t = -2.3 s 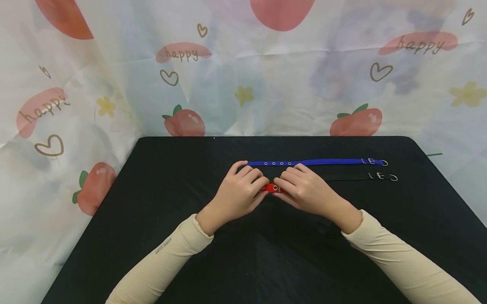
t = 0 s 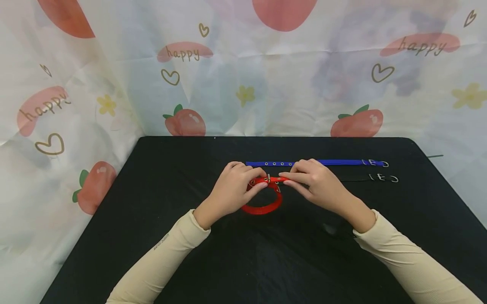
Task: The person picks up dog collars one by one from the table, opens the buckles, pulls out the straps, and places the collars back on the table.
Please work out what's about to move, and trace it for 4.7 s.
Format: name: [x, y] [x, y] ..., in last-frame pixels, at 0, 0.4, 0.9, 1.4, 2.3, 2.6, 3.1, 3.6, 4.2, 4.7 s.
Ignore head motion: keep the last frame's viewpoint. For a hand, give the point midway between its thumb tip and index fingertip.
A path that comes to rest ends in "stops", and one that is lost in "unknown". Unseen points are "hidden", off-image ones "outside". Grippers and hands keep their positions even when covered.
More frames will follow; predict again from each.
red dog collar: [263, 196] [264, 200] [268, 192] [275, 188] [273, 188] [272, 191] [271, 193] [271, 193] [273, 187] [278, 190]
left hand: [274, 183] [276, 185] [273, 184] [278, 187] [279, 194] [275, 195] [276, 195] [274, 195] [270, 191] [276, 190]
right hand: [292, 181] [286, 185] [285, 181] [280, 187] [282, 191] [285, 192] [286, 191] [285, 194] [291, 189] [285, 189]

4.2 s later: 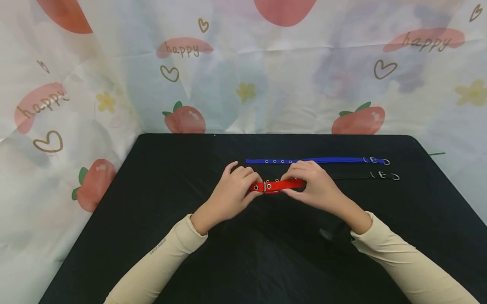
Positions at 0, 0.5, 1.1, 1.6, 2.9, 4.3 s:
red dog collar: [273, 186] [278, 189] [277, 195] [279, 204] [277, 198] [266, 204]
left hand: [270, 189] [276, 189] [278, 197] [277, 205] [279, 201] [279, 188]
right hand: [291, 187] [285, 188] [287, 201] [288, 215] [286, 201] [288, 185]

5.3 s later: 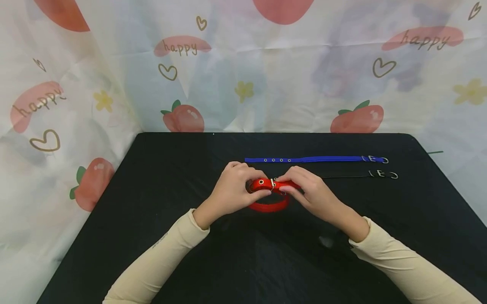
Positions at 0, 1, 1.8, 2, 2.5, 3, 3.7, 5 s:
red dog collar: [269, 193] [279, 196] [273, 182] [272, 184] [269, 186] [270, 185] [267, 191] [262, 191]
right hand: [287, 187] [288, 191] [303, 177] [301, 180] [285, 188] [297, 185] [288, 191] [291, 188]

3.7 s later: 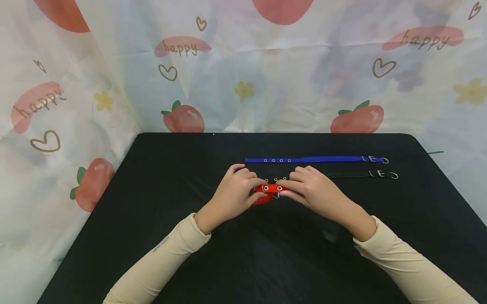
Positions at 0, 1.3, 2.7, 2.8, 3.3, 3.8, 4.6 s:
red dog collar: [267, 192] [262, 192] [263, 198] [264, 198] [265, 201] [267, 206] [263, 209]
left hand: [274, 189] [271, 187] [279, 188] [279, 188] [263, 189] [278, 193] [278, 191]

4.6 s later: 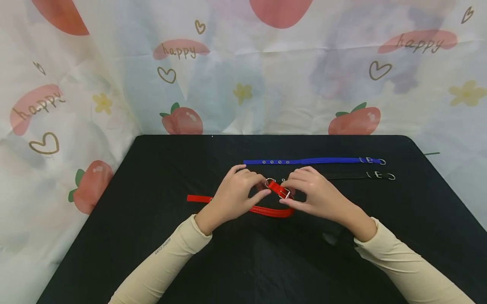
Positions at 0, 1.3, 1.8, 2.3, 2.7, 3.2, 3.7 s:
red dog collar: [262, 210] [267, 215] [270, 214] [265, 204] [268, 194] [298, 193] [321, 196]
left hand: [277, 191] [258, 212] [252, 203] [241, 193] [236, 193] [245, 196] [268, 198]
right hand: [290, 197] [315, 182] [327, 175] [324, 190] [331, 185] [364, 193] [389, 194]

